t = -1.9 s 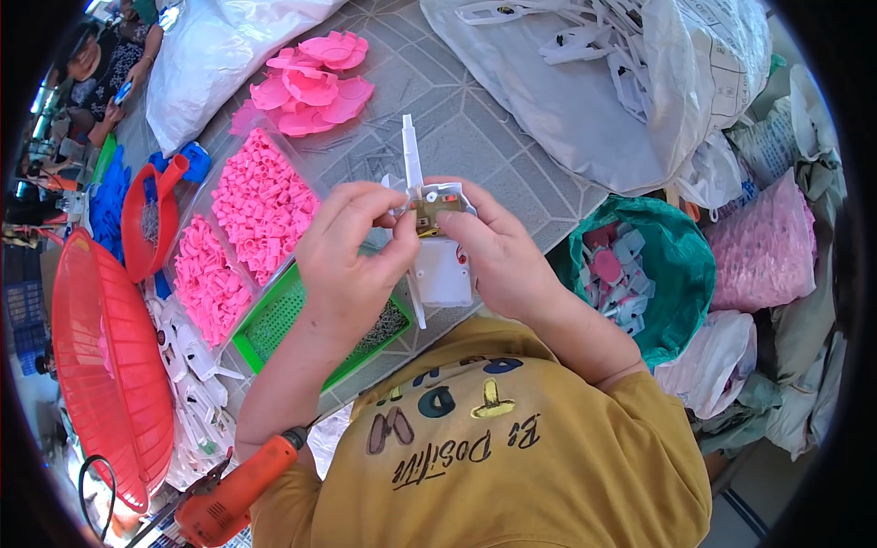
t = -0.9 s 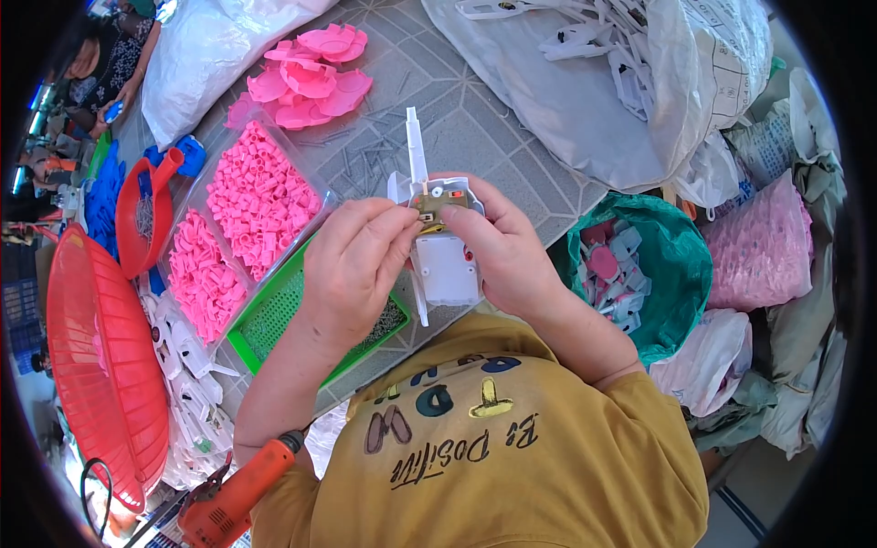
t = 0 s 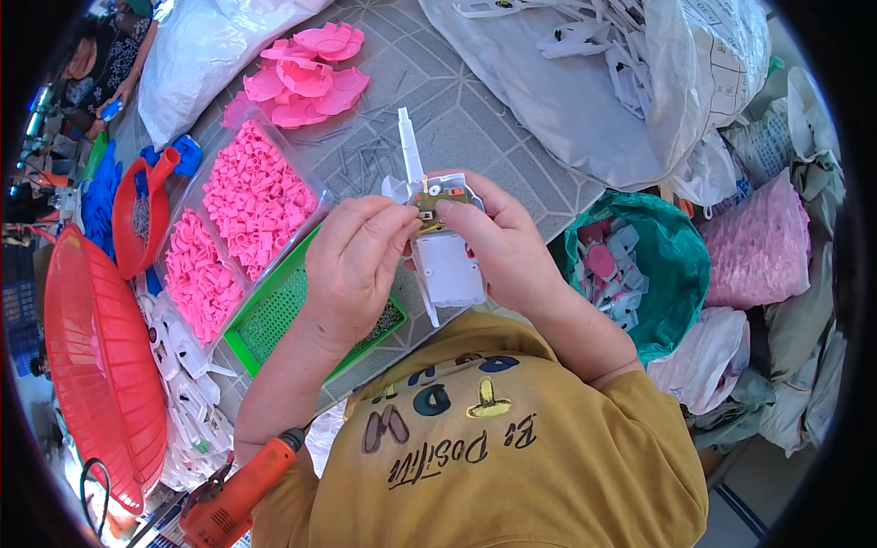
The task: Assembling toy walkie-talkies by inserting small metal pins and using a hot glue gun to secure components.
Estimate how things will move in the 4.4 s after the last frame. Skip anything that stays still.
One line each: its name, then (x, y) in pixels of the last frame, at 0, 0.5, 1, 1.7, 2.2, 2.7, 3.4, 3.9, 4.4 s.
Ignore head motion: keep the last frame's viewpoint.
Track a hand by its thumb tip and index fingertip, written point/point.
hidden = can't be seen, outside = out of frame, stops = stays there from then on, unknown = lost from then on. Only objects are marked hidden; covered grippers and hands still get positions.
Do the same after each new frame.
white toy walkie-talkie with wired cover: (447, 242) (447, 241) (446, 237) (443, 231) (445, 239) (448, 233) (478, 205) (448, 206) (448, 217)
left hand: (409, 226)/(406, 208) (412, 226)/(407, 209) (408, 228)/(405, 207) (403, 218)/(403, 202) (409, 227)/(402, 211) (411, 223)/(399, 200) (411, 229)/(409, 174) (463, 300)/(494, 278) (441, 276)/(442, 244)
right hand: (442, 204)/(419, 192) (444, 201)/(423, 187) (444, 202)/(420, 181) (464, 183)/(425, 173) (457, 193)/(423, 182) (454, 194)/(428, 178) (496, 164)/(458, 138) (469, 173)/(448, 148) (457, 194)/(430, 177)

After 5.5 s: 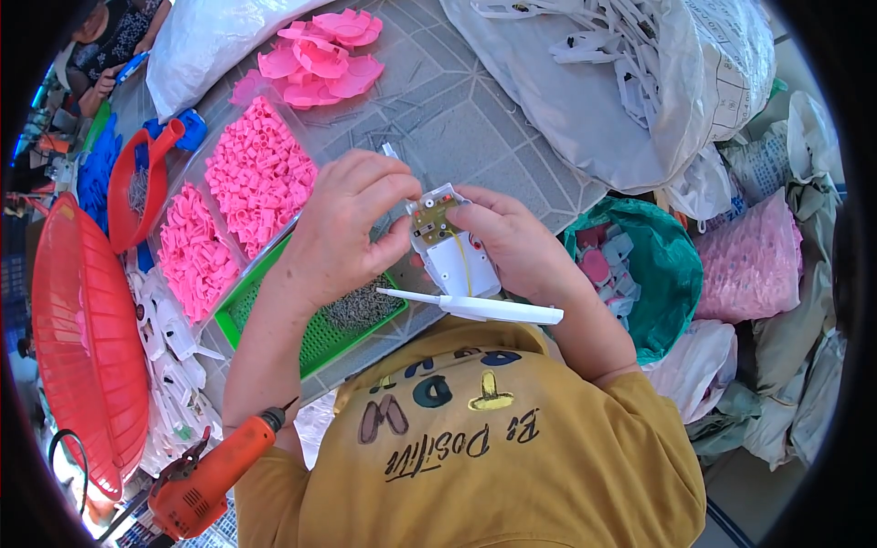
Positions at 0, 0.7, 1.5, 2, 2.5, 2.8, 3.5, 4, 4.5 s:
white toy walkie-talkie with wired cover: (452, 247) (454, 238) (461, 238) (482, 230) (453, 234) (440, 240) (447, 246) (435, 245) (435, 244)
orange electric screwdriver: (210, 478) (210, 478) (210, 478) (210, 478) (210, 478) (179, 429) (183, 338) (198, 340) (202, 349)
left hand: (400, 222)/(411, 194) (398, 193)/(390, 157) (373, 177)/(363, 139) (318, 156)/(319, 123) (157, 452)/(137, 358) (218, 455)/(142, 347) (249, 314)/(228, 271) (271, 298)/(248, 284) (273, 311)/(250, 288)
right hand: (451, 211)/(420, 211) (456, 204)/(425, 198) (469, 205)/(439, 192) (495, 197)/(467, 182) (464, 200)/(436, 187) (452, 207)/(423, 193) (454, 203)/(429, 195) (445, 210)/(415, 190) (445, 210)/(415, 193)

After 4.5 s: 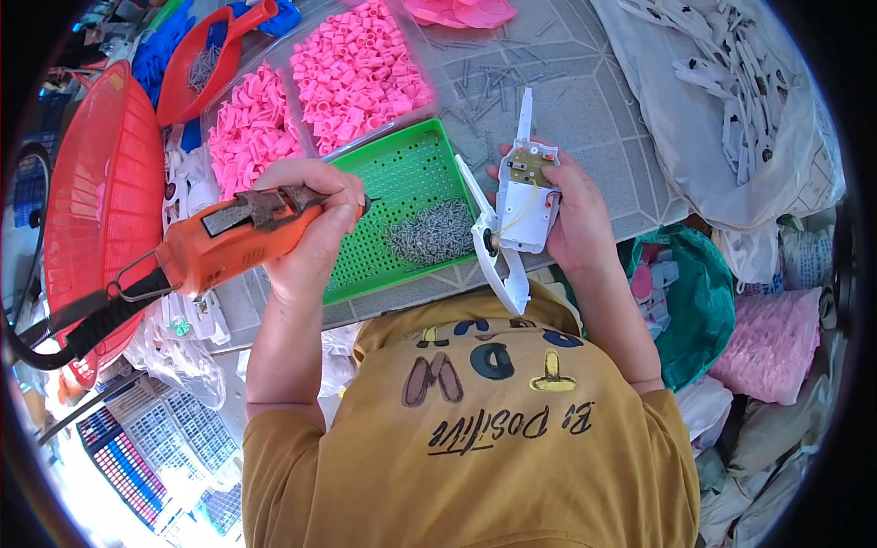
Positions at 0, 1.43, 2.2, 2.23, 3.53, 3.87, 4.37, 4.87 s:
white toy walkie-talkie with wired cover: (525, 201) (523, 214) (525, 212) (524, 208) (552, 206) (553, 205) (577, 219) (567, 234)
orange electric screwdriver: (244, 236) (428, 167) (398, 174) (375, 191) (211, 392) stops
left hand: (345, 213)/(326, 179) (564, 199)/(577, 146) (570, 199)/(593, 152) (565, 222)/(588, 163) (508, 150)/(514, 132) (503, 137)/(509, 118) (461, 105)/(467, 100) (471, 119)/(474, 120)
right hand: (548, 171)/(519, 143) (535, 168)/(510, 143) (536, 168)/(511, 147) (538, 168)/(514, 147) (569, 181)/(552, 144) (570, 177)/(548, 144) (593, 194)/(571, 157) (590, 176)/(544, 164)

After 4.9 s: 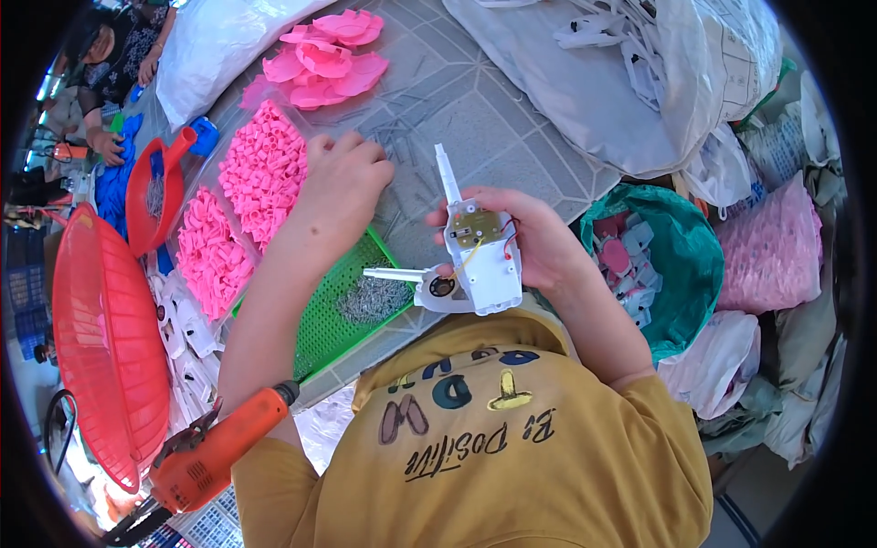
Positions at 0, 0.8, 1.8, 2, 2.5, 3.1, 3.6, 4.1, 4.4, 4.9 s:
white toy walkie-talkie with wired cover: (484, 255) (465, 267) (464, 273) (463, 273) (462, 274) (463, 264) (470, 259) stops
orange electric screwdriver: (217, 451) (217, 451) (217, 451) (217, 451) (217, 451) (192, 439) (166, 368) (174, 380) (180, 395) (183, 387)
small metal pin: hidden (406, 199) (430, 189) (429, 189) hidden hidden hidden hidden hidden hidden
left hand: (373, 183)/(377, 183) (418, 204)/(403, 175) (423, 197)/(421, 176) (422, 197)/(420, 176) (416, 196)/(416, 175) (223, 458)/(177, 389) (213, 345)/(188, 301) (217, 349)/(203, 330) (226, 359)/(204, 347) (226, 349)/(203, 339)
right hand: (484, 194)/(443, 200) (447, 198)/(419, 205) (442, 205)/(423, 221) (442, 203)/(424, 222) (440, 207)/(424, 220) (449, 190)/(434, 203) (463, 189)/(450, 197) stops

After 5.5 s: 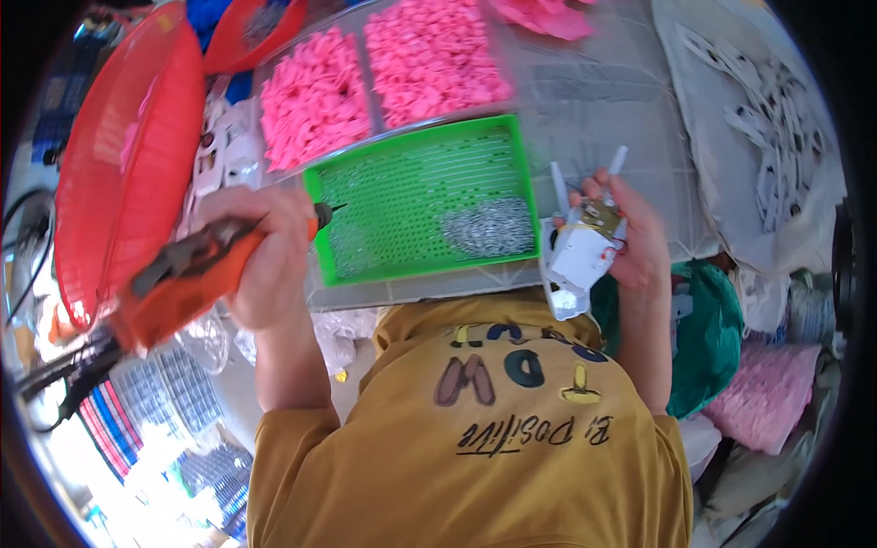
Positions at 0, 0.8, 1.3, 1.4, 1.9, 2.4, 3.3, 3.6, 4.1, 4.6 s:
white toy walkie-talkie with wired cover: (586, 244) (570, 237) (569, 237) (569, 237) (568, 239) (573, 241) (587, 248) (585, 251) (586, 247) (573, 245)
orange electric screwdriver: (192, 281) (647, 173) (632, 175) (627, 174) (610, 159) (611, 228) (232, 278) (230, 282) (231, 300) (617, 324)
left hand: (274, 246)/(259, 194) (641, 209)/(658, 136) (647, 214)/(653, 151) (647, 213)/(652, 154) (639, 198)/(651, 147) (547, 243)/(567, 161) (334, 245)/(307, 215) (315, 247)/(290, 225) (313, 249)/(290, 236) (624, 289)/(652, 232)
right hand: (615, 178)/(598, 176) (592, 166)/(573, 170) (588, 167)/(573, 169) (588, 165)/(572, 168) (588, 166)/(570, 170) (596, 170)/(583, 174) (611, 178)/(595, 179) (614, 179)/(598, 179) (612, 178)/(596, 177) (597, 175)/(581, 178)

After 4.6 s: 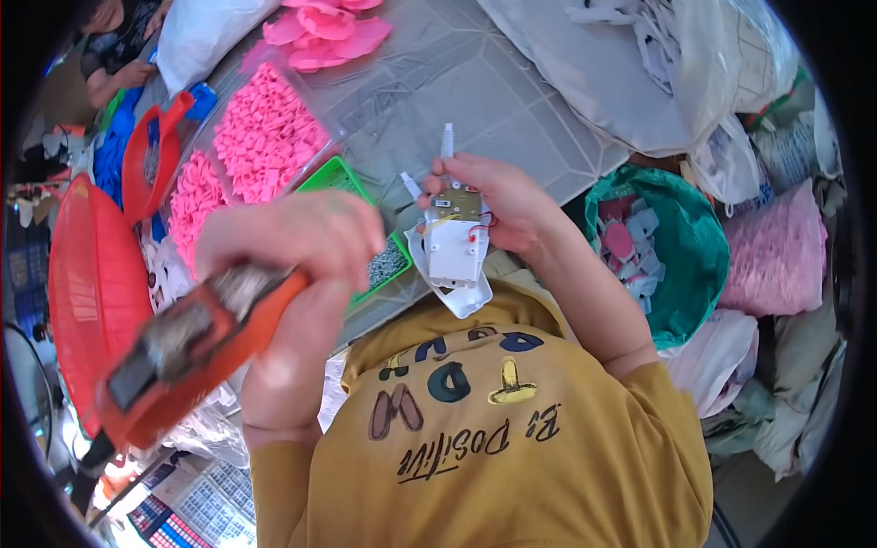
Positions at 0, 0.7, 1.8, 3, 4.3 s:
orange electric screwdriver: (199, 349) hidden (242, 258) (249, 263) (198, 319)
right hand: (445, 159)/(432, 169) (440, 159)/(426, 173) (441, 158)/(423, 171) (440, 159)/(424, 171) (462, 147)/(435, 166)

